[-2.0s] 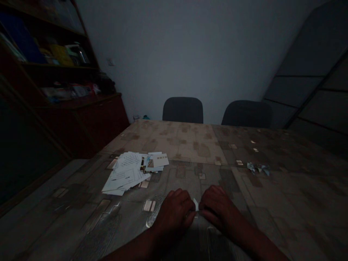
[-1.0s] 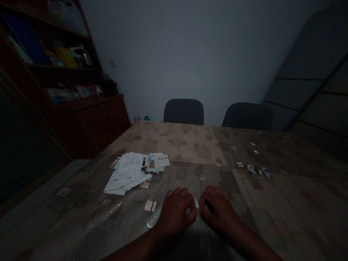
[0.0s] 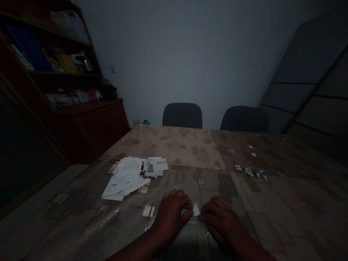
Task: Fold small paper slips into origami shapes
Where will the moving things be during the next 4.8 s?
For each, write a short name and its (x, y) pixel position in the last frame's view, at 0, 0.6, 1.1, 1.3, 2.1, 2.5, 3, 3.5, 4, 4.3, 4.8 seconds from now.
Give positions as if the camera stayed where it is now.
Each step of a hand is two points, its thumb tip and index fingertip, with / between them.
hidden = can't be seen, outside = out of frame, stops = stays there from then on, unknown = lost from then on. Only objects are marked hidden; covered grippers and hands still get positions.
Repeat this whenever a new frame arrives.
left hand: (189, 211)/(191, 211) (189, 220)/(195, 215) (194, 218)/(192, 219) (191, 222)/(193, 219) (196, 213)/(190, 215) (195, 211)/(189, 217) (190, 207)/(193, 212) (194, 206)/(194, 211) (193, 206)/(194, 210) (194, 201)/(195, 204) (193, 203)/(191, 207)
right hand: (205, 219)/(199, 221) (207, 219)/(199, 221) (209, 219)/(201, 223) (209, 221)/(201, 223) (204, 217)/(200, 220) (202, 213)/(199, 217) (200, 210)/(199, 213) (200, 206)/(201, 211) (200, 205)/(200, 211) (199, 197)/(201, 206) (197, 202)/(198, 209)

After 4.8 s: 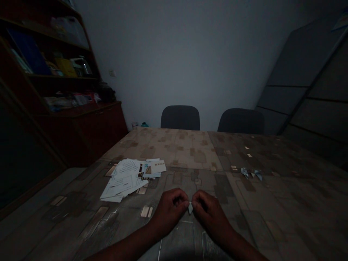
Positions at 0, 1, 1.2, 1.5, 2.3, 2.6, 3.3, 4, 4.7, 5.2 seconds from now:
small folded white paper slip: (190, 207) (191, 205) (190, 205) (189, 201) (192, 202) (191, 201) (192, 200) (192, 202) stops
left hand: (190, 203)/(187, 207) (189, 202)/(188, 206) (188, 200)/(186, 205) (187, 197)/(184, 202) (190, 201)/(190, 196) (190, 201)/(186, 200) (189, 207)/(190, 201) (188, 205)/(189, 207) stops
right hand: (193, 202)/(195, 209) (194, 199)/(196, 208) (194, 198)/(195, 208) (193, 199)/(193, 203) (195, 196)/(198, 204) (194, 198)/(196, 206) (192, 203)/(199, 209) (196, 202)/(196, 207) (197, 210)/(197, 213) (196, 208)/(197, 205)

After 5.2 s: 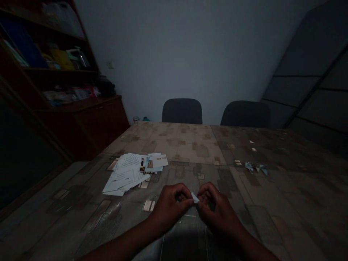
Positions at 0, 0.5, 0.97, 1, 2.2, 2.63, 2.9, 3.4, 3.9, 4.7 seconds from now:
small folded white paper slip: (195, 198) (195, 196) (194, 199) (194, 199) (191, 195) (190, 193) (191, 195) (193, 191) stops
left hand: (191, 201)/(191, 204) (192, 200)/(191, 191) (192, 200)/(190, 204) (192, 199)/(190, 204) (193, 193)/(189, 197) (193, 195)/(189, 199) (191, 196)/(188, 201) (190, 195)/(188, 197) (190, 197)/(190, 201) (191, 195)/(192, 196)
right hand: (199, 202)/(200, 200) (199, 199)/(202, 198) (195, 200)/(198, 207) (195, 200)/(198, 207) (196, 197)/(202, 204) (196, 197)/(200, 203) (195, 197)/(198, 205) (195, 195)/(197, 202) stops

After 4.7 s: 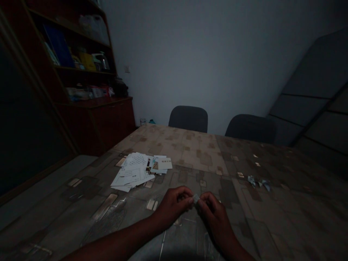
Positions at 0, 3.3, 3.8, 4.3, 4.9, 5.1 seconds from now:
small folded white paper slip: (196, 199) (186, 219) (186, 219) (186, 217) (194, 202) (195, 196)

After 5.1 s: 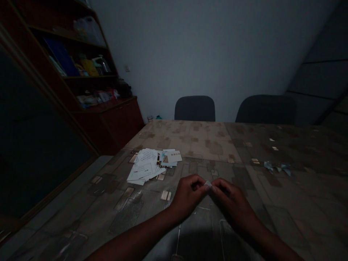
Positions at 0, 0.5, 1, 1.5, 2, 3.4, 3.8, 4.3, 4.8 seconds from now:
left hand: (209, 187)/(207, 190) (208, 189)/(206, 193) (207, 186)/(206, 190) (205, 183)/(204, 188) (206, 187)/(204, 190) (211, 190)/(208, 181) (206, 187)/(201, 185) (205, 191)/(205, 192) (206, 192)/(207, 193)

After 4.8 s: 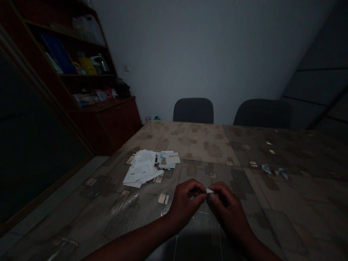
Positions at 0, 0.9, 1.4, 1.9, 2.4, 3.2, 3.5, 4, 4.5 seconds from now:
left hand: (205, 195)/(205, 196) (210, 193)/(205, 191) (213, 196)/(207, 194) (204, 192)/(202, 193) (205, 193)/(204, 194) (208, 194)/(205, 194) (206, 193)/(203, 193) (208, 193)/(205, 195) (207, 189)/(202, 192)

